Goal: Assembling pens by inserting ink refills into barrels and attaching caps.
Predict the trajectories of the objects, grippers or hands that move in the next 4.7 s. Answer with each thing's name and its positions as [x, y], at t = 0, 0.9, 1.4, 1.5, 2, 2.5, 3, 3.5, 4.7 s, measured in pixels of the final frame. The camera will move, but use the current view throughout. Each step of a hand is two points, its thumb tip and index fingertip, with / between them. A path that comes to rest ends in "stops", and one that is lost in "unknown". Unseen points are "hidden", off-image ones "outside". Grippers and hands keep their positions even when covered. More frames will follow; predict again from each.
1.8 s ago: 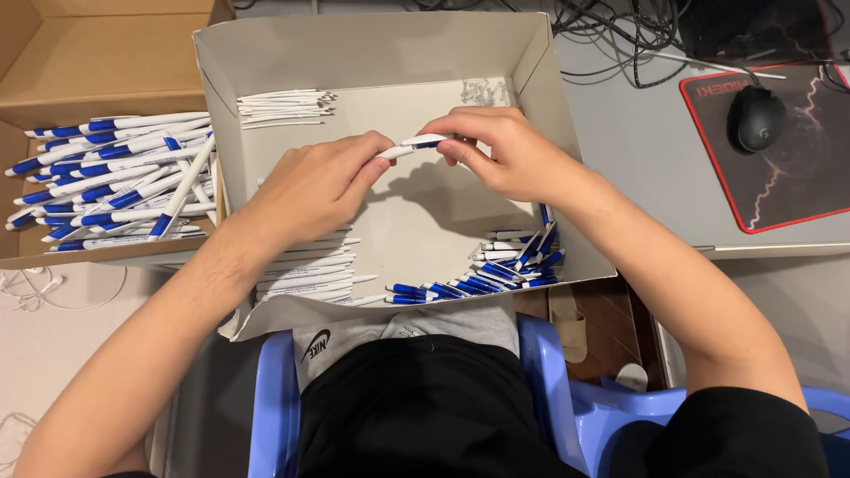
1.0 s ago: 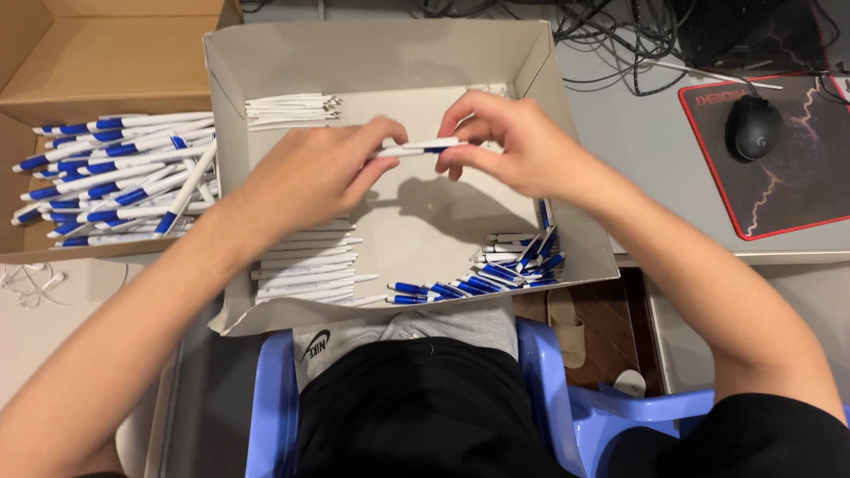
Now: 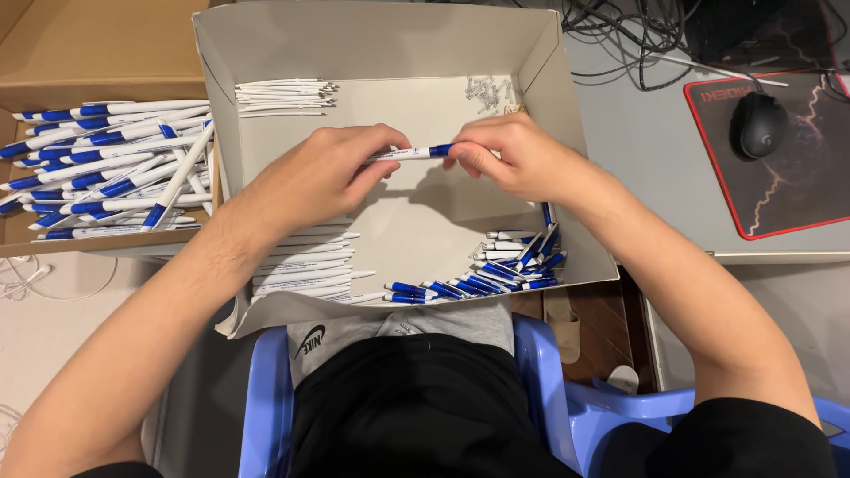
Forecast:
white and blue pen: [401, 155] [394, 149] [399, 154] [403, 155] [399, 151] [397, 146] [399, 145] [399, 143] [397, 121]
left hand: [387, 161]/[404, 150] [389, 152]/[404, 150] [399, 158]/[402, 157] [391, 150]/[395, 160] [394, 161]/[410, 140] [397, 153]/[396, 156] [395, 150]/[402, 141] [398, 155]/[397, 141] [390, 132]/[394, 120]
right hand: [449, 146]/[460, 174] [449, 148]/[439, 134] [449, 137]/[461, 182] [444, 153]/[428, 136] [454, 141]/[449, 164] [450, 162]/[436, 133] [453, 136]/[455, 174] [448, 147]/[441, 135] [452, 136]/[450, 135]

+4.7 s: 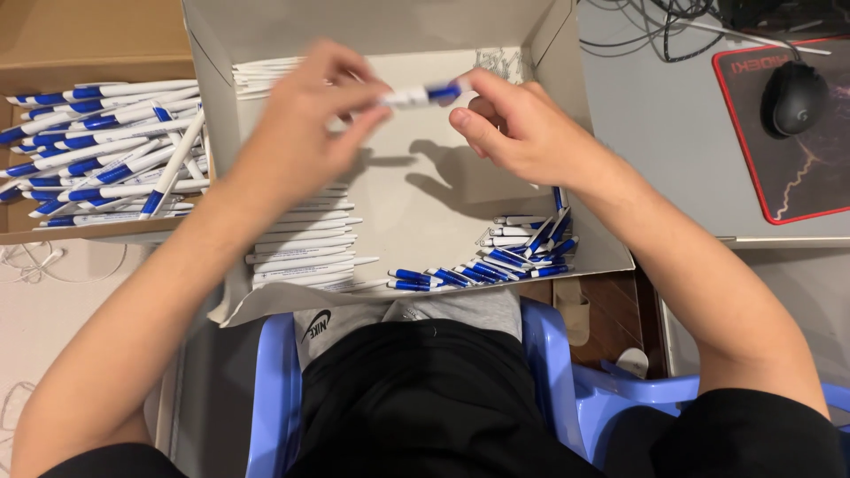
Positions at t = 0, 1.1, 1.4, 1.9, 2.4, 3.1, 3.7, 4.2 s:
thin white ink refill: hidden hidden hidden hidden hidden [372, 143] [385, 157] [389, 158]
left hand: [388, 112]/[393, 99] [122, 87]/[131, 97] [229, 55]/[241, 61] [280, 86]/[277, 103] [303, 70]/[297, 66] [355, 145]/[357, 149] [378, 156]/[379, 155] [382, 162]/[384, 159]
right hand: [456, 116]/[454, 114] [484, 212]/[490, 221] [494, 234]/[501, 226] [495, 217]/[499, 219] [473, 168]/[474, 168] [506, 177]/[538, 187] [458, 156]/[455, 158] [441, 150]/[441, 147]

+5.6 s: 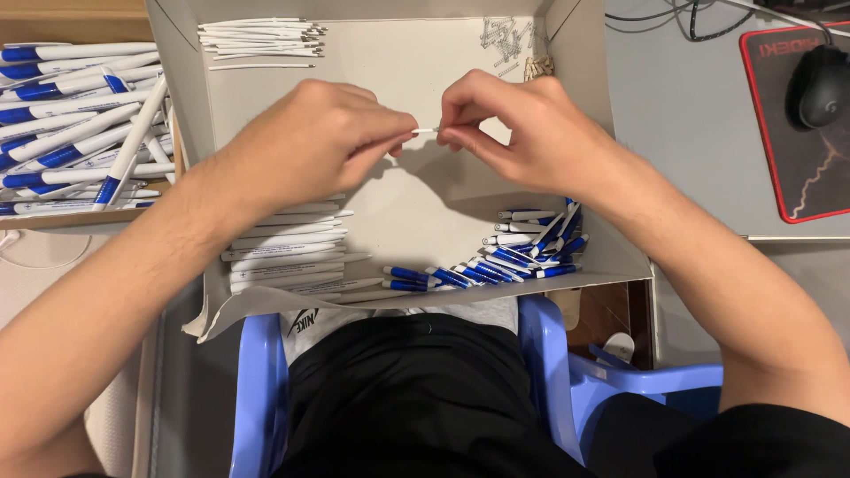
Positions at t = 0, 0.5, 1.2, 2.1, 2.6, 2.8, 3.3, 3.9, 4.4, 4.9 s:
thin white ink refill: [417, 131] [418, 128] [428, 106] [555, 81] [532, 103] [523, 106] [505, 105] [476, 101] hidden hidden
white pen barrel: hidden hidden [307, 169] [372, 94] [385, 105] [388, 110] [392, 117] [405, 133] [323, 57] [303, 88]
small metal spring: hidden hidden [479, 103] [473, 88] [458, 105] hidden hidden hidden hidden hidden
left hand: [396, 138]/[394, 152] [410, 140]/[419, 120] [278, 161]/[276, 174] [345, 109]/[318, 96] [358, 123]/[327, 108] [360, 129]/[333, 109] [372, 144]/[362, 122] [384, 159]/[407, 147] [316, 107]/[333, 74] [280, 126]/[295, 117]
right hand: [445, 138]/[455, 123] [450, 123]/[427, 109] [465, 102]/[458, 101] [491, 83]/[494, 85] [468, 104]/[471, 103] [460, 112]/[465, 108] [468, 103]/[446, 91] [449, 148]/[421, 81] [513, 64]/[504, 65] [521, 88]/[525, 98]

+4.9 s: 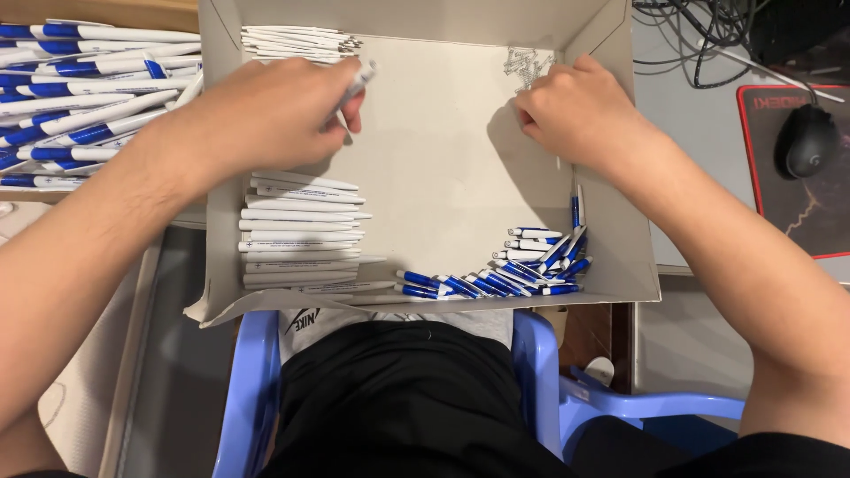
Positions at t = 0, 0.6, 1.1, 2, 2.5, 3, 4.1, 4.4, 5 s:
white pen barrel: [349, 93] [366, 135] [369, 142] [410, 115] [411, 119] [381, 72] [390, 81] stops
blue pen cap with white clip: hidden hidden hidden [482, 186] [467, 177] [452, 121] stops
small beige pen plunger piece: hidden hidden hidden hidden hidden [513, 101] [483, 121] hidden hidden
left hand: [323, 126]/[337, 119] [346, 172]/[343, 167] [359, 171]/[341, 169] [456, 172]/[393, 143] [444, 180]/[396, 141] [419, 131]/[380, 96] [427, 137]/[389, 109] [429, 131]/[388, 116] [428, 130]/[387, 125]
right hand: [542, 113]/[544, 123] [545, 133]/[538, 150] [557, 195]/[571, 208] [489, 197]/[489, 177] [466, 185]/[472, 175] [510, 104]/[509, 85] [488, 122]/[487, 115] [484, 123]/[490, 116] [488, 121]/[491, 124]

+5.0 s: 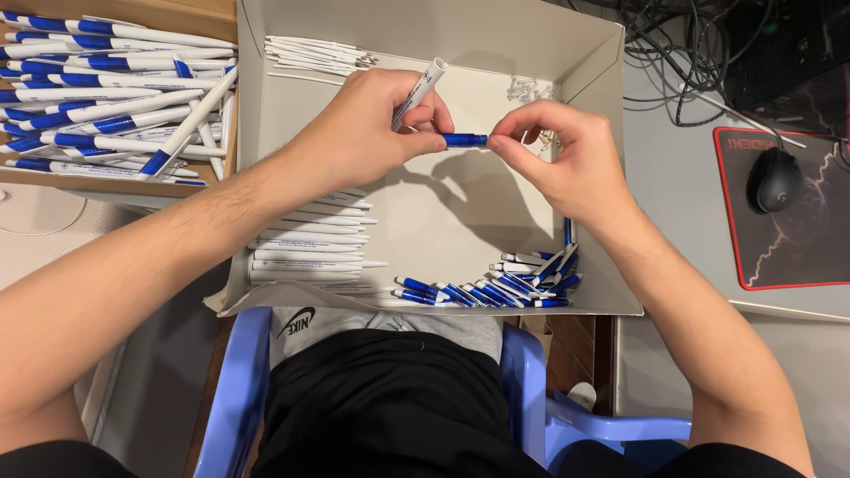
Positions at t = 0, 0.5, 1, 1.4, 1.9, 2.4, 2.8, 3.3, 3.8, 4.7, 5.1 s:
white pen barrel: [412, 101] [408, 96] [423, 122] [413, 96] [421, 134] [426, 141] [429, 151] [441, 161] stops
blue pen cap with white clip: [465, 139] [465, 138] [473, 154] [508, 139] [506, 140] [490, 148] [489, 157] [484, 163] [493, 158] [487, 158] [480, 159]
left hand: [439, 143]/[404, 135] [435, 139]/[396, 124] [455, 176]/[421, 163] [459, 111]/[407, 120] [429, 143]/[430, 129] [434, 149]/[437, 136] [438, 157]/[438, 150] [444, 168]/[466, 152] [449, 161]/[445, 158] [450, 160]/[446, 156] [452, 171]/[449, 157]
right hand: [495, 139]/[497, 142] [481, 154]/[491, 145] [475, 170]/[490, 140] [517, 136]/[511, 120] [508, 145]/[491, 136] [500, 153]/[478, 141] [493, 158]/[472, 144] [484, 163]/[490, 146] [481, 171]/[484, 148] [484, 172]/[479, 137] [490, 157]/[480, 172]

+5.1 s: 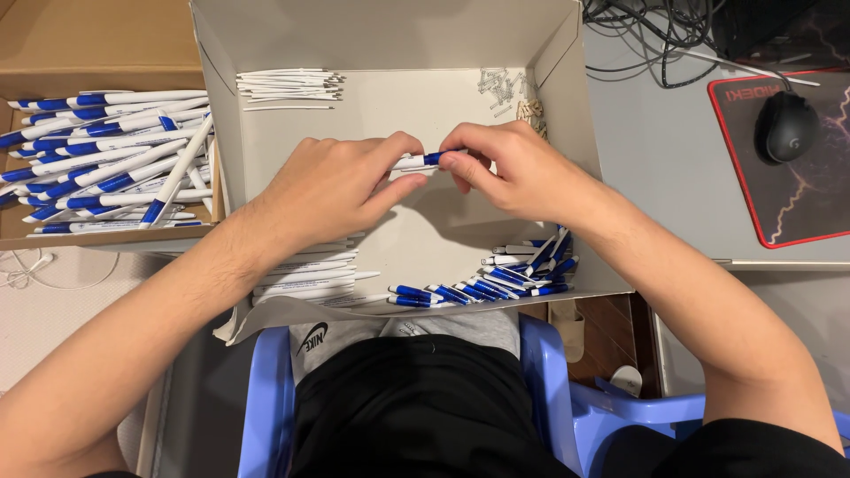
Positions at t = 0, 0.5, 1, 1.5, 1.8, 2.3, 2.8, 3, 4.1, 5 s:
white pen barrel: [398, 165] [402, 169] [403, 173] [397, 171] [404, 171] [400, 172] [401, 170] [404, 169] [325, 94] hidden
blue pen cap with white clip: [438, 159] [442, 168] [440, 171] [443, 169] [439, 170] [437, 171] [437, 170] [438, 168] outside hidden
left hand: [412, 175]/[412, 161] [391, 161]/[404, 161] [411, 182]/[409, 172] [412, 182]/[411, 163] [414, 180]/[411, 167] [413, 185]/[407, 174] [412, 183]/[410, 171] [412, 179]/[407, 173] [343, 73]/[358, 67] [101, 170]/[97, 192]
right hand: [446, 156]/[442, 172] [444, 177]/[436, 157] [449, 159]/[457, 188] [446, 169]/[447, 170] [447, 158]/[459, 195] [446, 161]/[445, 175] [444, 167]/[447, 180] [446, 156]/[470, 197] [481, 112]/[468, 125] [500, 122]/[496, 147]

